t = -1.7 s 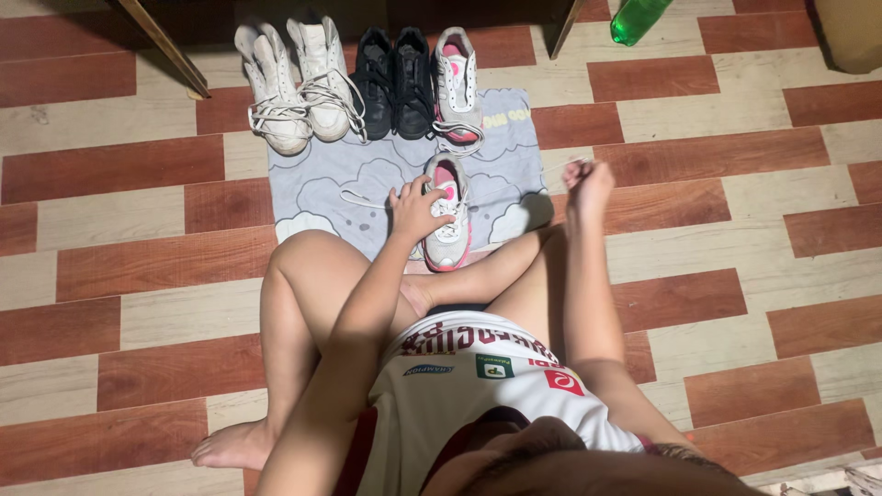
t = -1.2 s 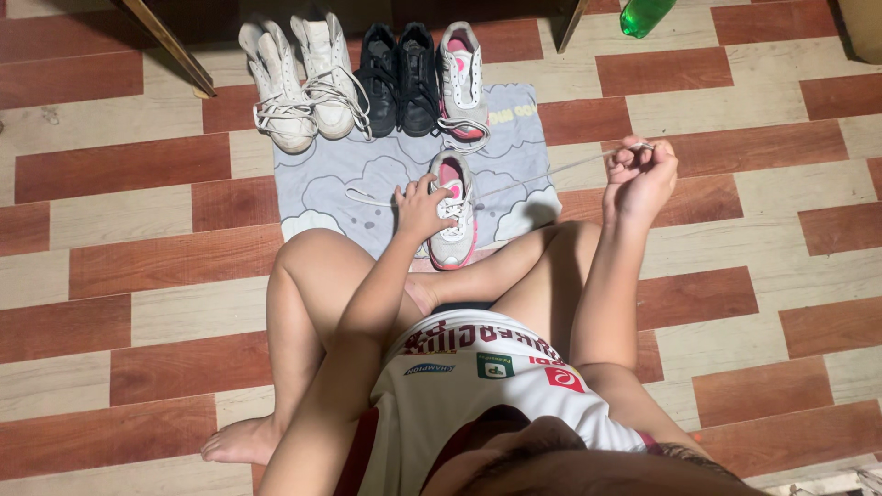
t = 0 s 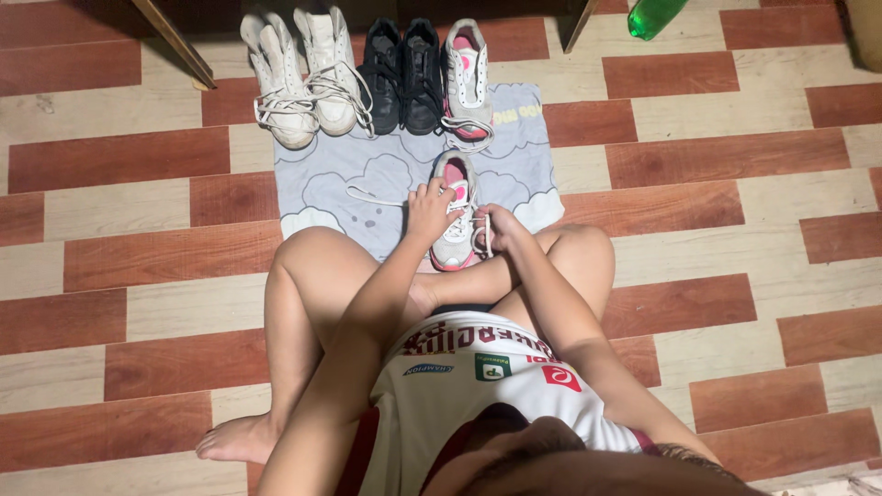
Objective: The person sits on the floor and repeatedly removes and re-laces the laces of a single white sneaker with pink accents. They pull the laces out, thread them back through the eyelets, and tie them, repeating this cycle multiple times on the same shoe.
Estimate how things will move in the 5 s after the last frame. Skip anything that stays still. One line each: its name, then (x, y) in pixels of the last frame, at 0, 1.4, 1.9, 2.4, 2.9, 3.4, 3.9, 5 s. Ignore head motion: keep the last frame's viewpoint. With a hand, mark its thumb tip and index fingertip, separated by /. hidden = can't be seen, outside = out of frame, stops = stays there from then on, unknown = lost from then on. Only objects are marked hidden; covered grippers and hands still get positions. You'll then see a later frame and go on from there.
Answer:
white shoelace: (466, 218) (466, 196) (453, 208) (466, 212) (467, 205) (467, 207) (459, 217) (456, 205)
left hand: (460, 214)/(452, 199) (448, 195)/(445, 182) (446, 196)/(436, 184) (442, 197)/(435, 186) (444, 197)/(437, 180) (460, 209)/(460, 199) (451, 210)/(451, 205) (460, 201)/(458, 195)
right hand: (477, 207)/(482, 215) (484, 167)/(477, 149) (457, 189)/(453, 186) (515, 160)/(523, 151) (575, 137)/(586, 119) (577, 162)/(580, 143) (486, 201)/(476, 193) (472, 197)/(482, 197)

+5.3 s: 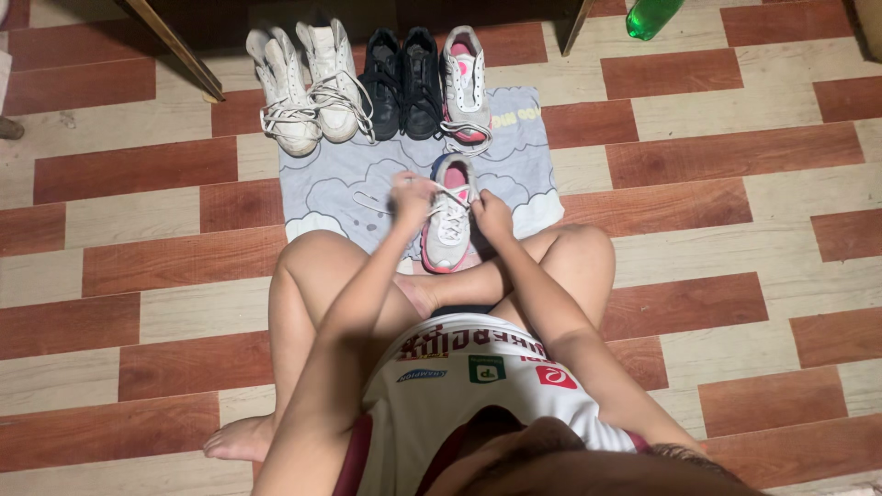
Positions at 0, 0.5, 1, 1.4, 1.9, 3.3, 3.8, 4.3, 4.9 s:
white shoelace: (442, 204) (440, 214) (446, 220) (447, 222) (449, 221) stops
left hand: (428, 188)/(431, 187) (428, 197)/(429, 187) (450, 206)/(448, 202) (448, 211)/(449, 209) (450, 211)/(447, 204) (454, 217)/(458, 212) stops
right hand: (477, 200)/(482, 201) (468, 206)/(476, 205) (471, 205)/(478, 207) (471, 206)/(478, 207) (467, 207)/(475, 207) (462, 217)/(475, 199) (462, 218)/(472, 210) (466, 219)/(474, 208) (458, 203)/(456, 191)

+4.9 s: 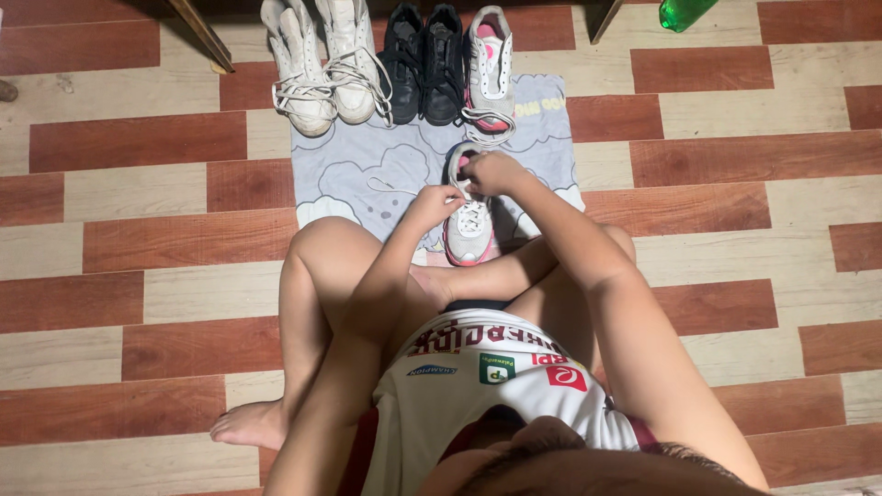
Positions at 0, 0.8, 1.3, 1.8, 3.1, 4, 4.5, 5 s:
left hand: (464, 201)/(463, 197) (464, 196)/(459, 196) (468, 202)/(467, 201) (457, 199)/(458, 199) (471, 200)/(469, 200) (467, 190)/(461, 178) stops
right hand: (470, 188)/(469, 176) (465, 178)/(476, 179) (465, 181)/(474, 181) (464, 179)/(473, 181) (464, 177)/(475, 181) (475, 206)/(474, 200) (471, 207)/(474, 203) (466, 210)/(475, 204)

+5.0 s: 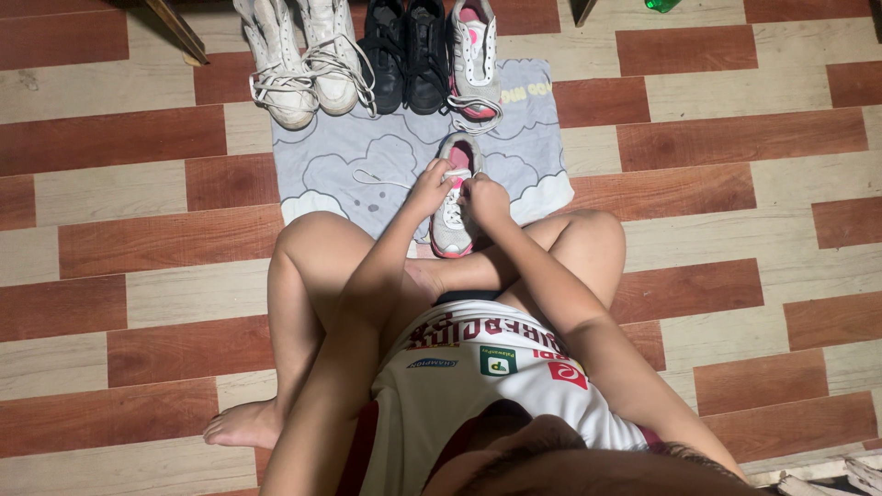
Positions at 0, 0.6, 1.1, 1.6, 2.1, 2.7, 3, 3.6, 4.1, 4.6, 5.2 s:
white sneaker with pink accents: (455, 196) (455, 196) (460, 198) (463, 197) (470, 200) (492, 208) (467, 197) stops
white shoelace: (455, 201) (457, 203) (467, 200) (476, 201) (521, 194) (514, 181) (467, 190) (462, 205) stops
left hand: (453, 179)/(453, 169) (455, 179)/(453, 168) (454, 180)/(453, 170) (460, 179)/(456, 170) (486, 197)/(486, 196) (515, 175)/(523, 179) (435, 148)/(448, 148) (453, 163)/(453, 160) (476, 186)/(472, 185) (459, 193)/(463, 188) (470, 191)/(473, 192)
right hand: (459, 201)/(467, 195) (467, 205)/(478, 199) (523, 164)/(516, 179) (685, 144)/(672, 166) (658, 164)/(638, 186) (580, 169)/(562, 184) (483, 191)/(476, 182) (497, 203)/(484, 190) (498, 199)/(484, 185) (498, 200)/(479, 178) (479, 202)/(485, 193)

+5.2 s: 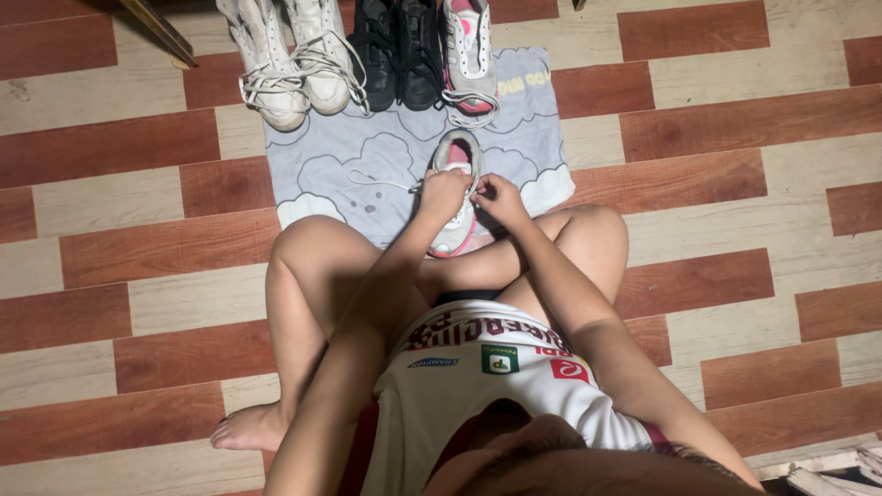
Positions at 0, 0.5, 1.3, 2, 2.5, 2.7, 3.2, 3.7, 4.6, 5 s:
white shoelace: (462, 197) (465, 197) (490, 192) (474, 205) (451, 195) (445, 194) (446, 190) (448, 198) (449, 187) (424, 176)
left hand: (464, 185)/(468, 186) (467, 201)/(470, 179) (462, 213)/(446, 175) (448, 176)/(448, 158) (443, 173)/(433, 171) (439, 175)/(438, 172) (440, 170)/(440, 179) (438, 167)/(442, 177) (425, 168)/(433, 170) (318, 130)/(318, 126)
right hand: (475, 196)/(480, 187) (478, 195)/(484, 190) (708, 159)/(697, 165) (541, 155)/(540, 147) (460, 181)/(457, 179) (454, 179)/(454, 176) (452, 176)/(450, 175) (453, 176)/(452, 162) (453, 208)/(502, 173) (453, 215)/(494, 193)

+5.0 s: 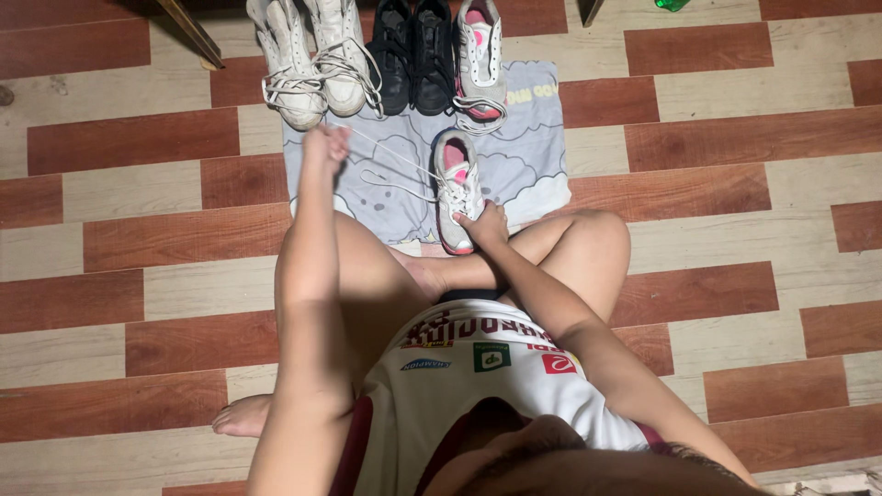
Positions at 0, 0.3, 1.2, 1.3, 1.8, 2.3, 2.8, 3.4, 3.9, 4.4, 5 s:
white shoelace: (427, 179) (426, 178) (446, 190) (446, 187) (447, 187) (448, 187) (448, 185) (452, 186) (447, 185) stops
left hand: (328, 133)/(329, 130) (304, 107)/(307, 108) (445, 169)/(449, 186) (444, 170)/(449, 183) (444, 167)/(451, 182) (446, 176)/(448, 181) (442, 176)/(439, 174) (452, 180)/(448, 175) (434, 171)/(434, 169) (418, 167)/(415, 162) (442, 183)/(435, 185)
right hand: (454, 217)/(494, 197) (452, 218)/(487, 207) (454, 175)/(465, 185) (454, 174)/(462, 183) (456, 170)/(455, 178) (455, 174)/(457, 177) (464, 172)/(463, 176) (462, 174)/(467, 179) (459, 179)/(465, 178) (465, 185)/(459, 170) (477, 185)/(470, 171)

